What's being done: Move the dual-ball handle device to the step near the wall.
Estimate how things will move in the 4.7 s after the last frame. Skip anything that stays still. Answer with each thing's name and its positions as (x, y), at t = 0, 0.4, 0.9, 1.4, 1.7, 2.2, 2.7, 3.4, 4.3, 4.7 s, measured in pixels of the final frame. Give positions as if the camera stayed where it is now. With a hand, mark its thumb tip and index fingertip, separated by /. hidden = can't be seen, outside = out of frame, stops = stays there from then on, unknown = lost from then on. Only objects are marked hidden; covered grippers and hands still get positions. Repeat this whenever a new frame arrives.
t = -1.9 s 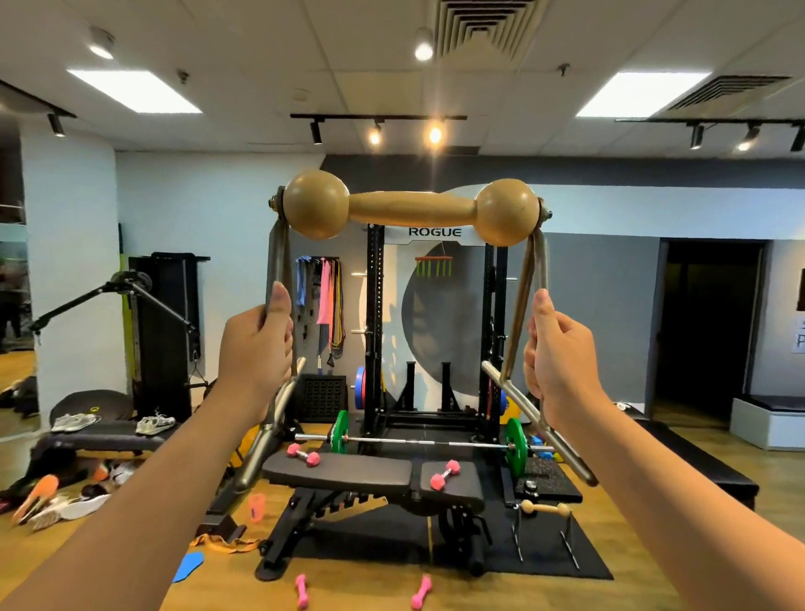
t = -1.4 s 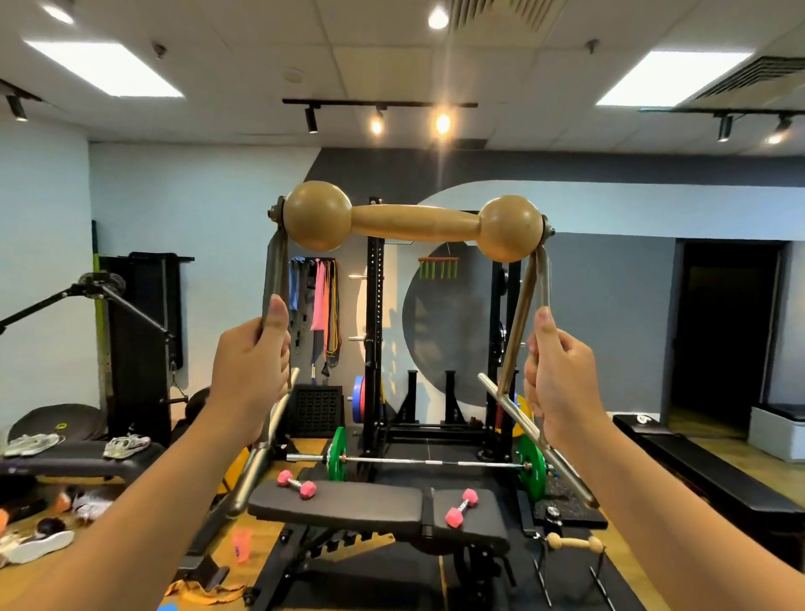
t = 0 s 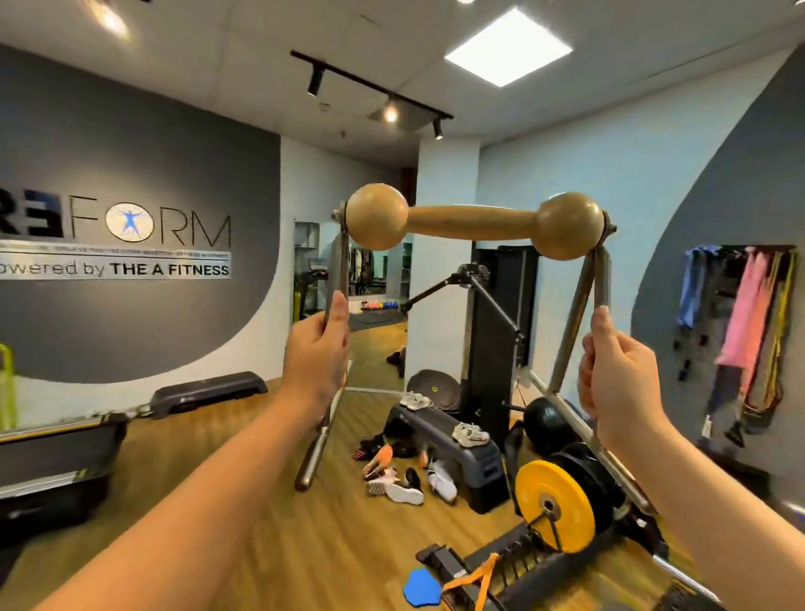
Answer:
wooden dual-ball handle on metal frame: (472, 222) (350, 219) (293, 238) (275, 243) (256, 248) (240, 250) (242, 248) (225, 251) (211, 263) (202, 270)
left hand: (336, 291)/(337, 342) (260, 258)/(263, 290) (234, 268)/(238, 288) (231, 270)/(233, 286) (216, 269)/(218, 284) (208, 267)/(209, 279) (215, 263)/(216, 274) (199, 263)/(200, 272) (191, 274)/(193, 282) (181, 279)/(183, 287)
right hand: (594, 309)/(577, 352) (422, 276)/(413, 303) (349, 274)/(345, 293) (319, 271)/(313, 285) (294, 271)/(291, 284) (273, 270)/(271, 281) (270, 264)/(269, 274) (250, 265)/(249, 274) (230, 275)/(232, 281) (221, 283)/(220, 286)

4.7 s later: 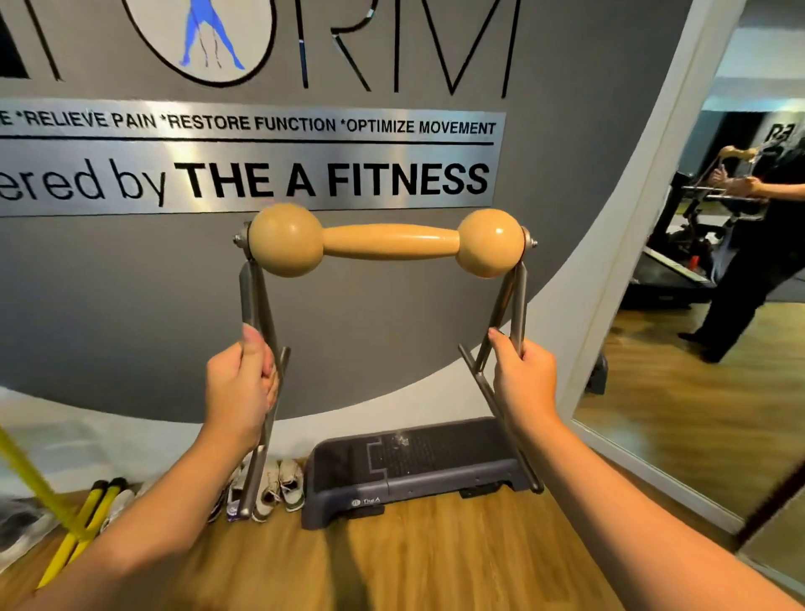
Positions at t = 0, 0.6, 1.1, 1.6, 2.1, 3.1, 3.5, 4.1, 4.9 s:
wooden dual-ball handle on metal frame: (390, 241) (404, 241) (389, 285) (370, 341) (372, 389) (371, 411) (371, 413) (370, 409) (367, 404)
left hand: (250, 323)/(267, 372) (332, 297)/(332, 324) (342, 333)/(343, 345) (335, 380)/(339, 388) (341, 418)/(346, 426) (342, 435)/(348, 438) (341, 438)/(339, 453) (344, 441)/(342, 453) (345, 457)/(342, 462)
right hand: (495, 328)/(491, 356) (461, 300)/(461, 314) (431, 335)/(432, 344) (410, 377)/(412, 388) (409, 417)/(412, 429) (405, 433)/(407, 443) (404, 436)/(407, 448) (405, 438)/(406, 449) (391, 462)/(395, 472)

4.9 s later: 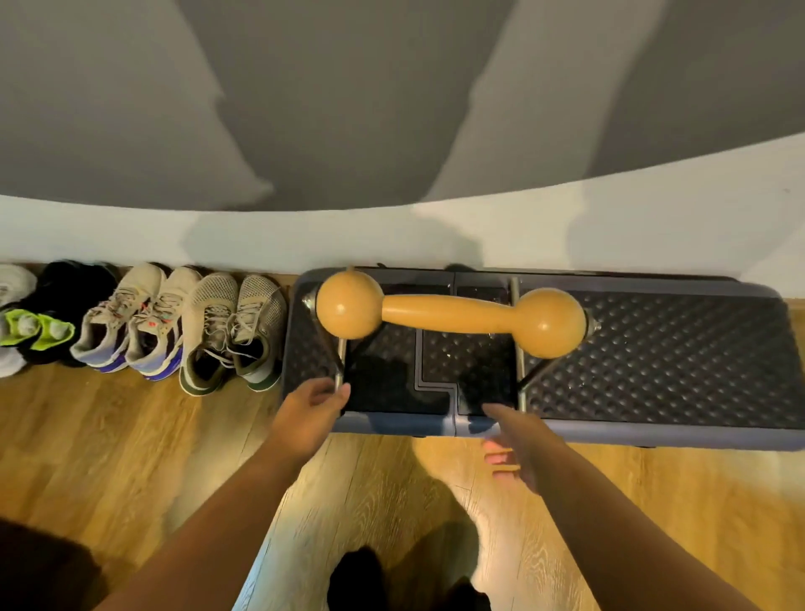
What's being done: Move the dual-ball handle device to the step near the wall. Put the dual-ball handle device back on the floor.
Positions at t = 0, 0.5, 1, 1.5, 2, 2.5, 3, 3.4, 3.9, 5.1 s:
left hand: (346, 386)/(340, 384) outside/(85, 150) unknown
right hand: (479, 410)/(484, 427) (344, 149)/(306, 134) unknown

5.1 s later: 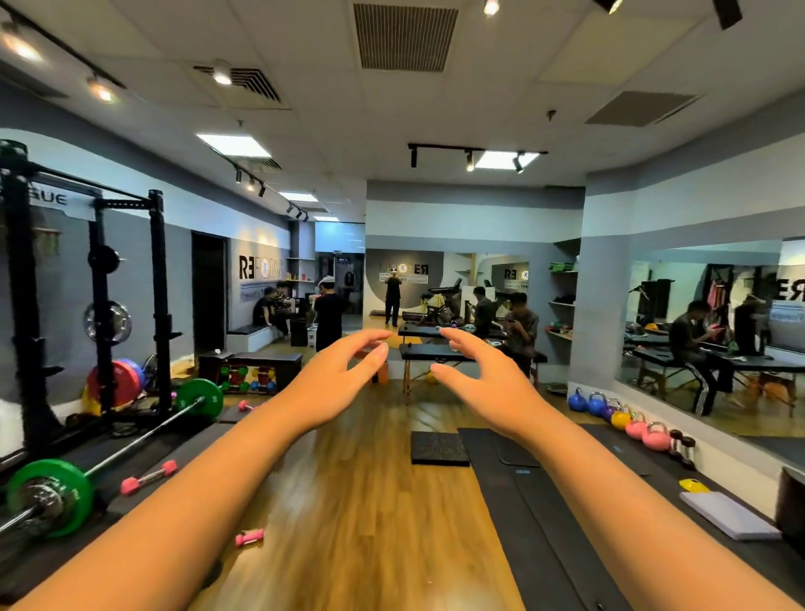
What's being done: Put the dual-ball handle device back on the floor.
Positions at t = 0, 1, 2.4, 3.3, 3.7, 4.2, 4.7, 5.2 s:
left hand: (384, 344)/(393, 327) (393, 306)/(396, 301) (367, 300)/(367, 298) (337, 301)/(335, 298) (321, 301)/(320, 300) (306, 305)/(304, 303) (294, 310)/(290, 305) (273, 321)/(268, 317)
right hand: (433, 360)/(439, 320) (419, 311)/(422, 299) (380, 302)/(381, 295) (346, 303)/(344, 297) (329, 305)/(327, 299) (312, 306)/(309, 302) (298, 310)/(294, 304) (278, 320)/(273, 315)

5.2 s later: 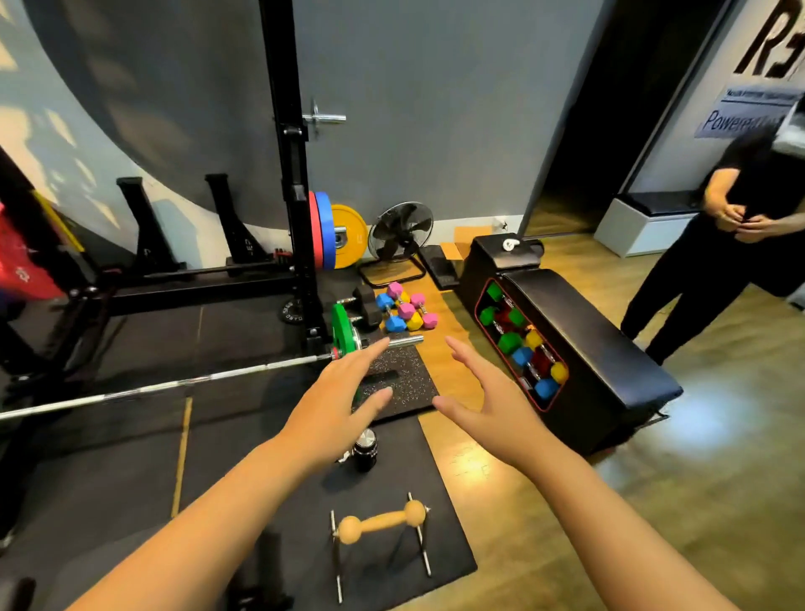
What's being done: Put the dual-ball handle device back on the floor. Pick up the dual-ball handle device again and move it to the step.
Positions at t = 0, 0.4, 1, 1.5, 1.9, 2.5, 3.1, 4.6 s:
wooden dual-ball handle on metal frame: (382, 522) (382, 522) (382, 522) (382, 522) (382, 522) (382, 518) (380, 476) (422, 143)
left hand: (390, 389)/(386, 335) (382, 404)/(370, 354) (374, 493)/(353, 436) (355, 551)/(321, 516) (362, 553)/(334, 541) (344, 543)/(347, 543) (337, 517)/(347, 518) (318, 193)/(332, 234)
right hand: (433, 398)/(446, 331) (417, 395)/(419, 351) (401, 480)/(401, 440) (413, 524)/(434, 485) (407, 538)/(420, 519) (414, 534)/(416, 528) (420, 489)/(428, 499) (492, 208)/(497, 227)

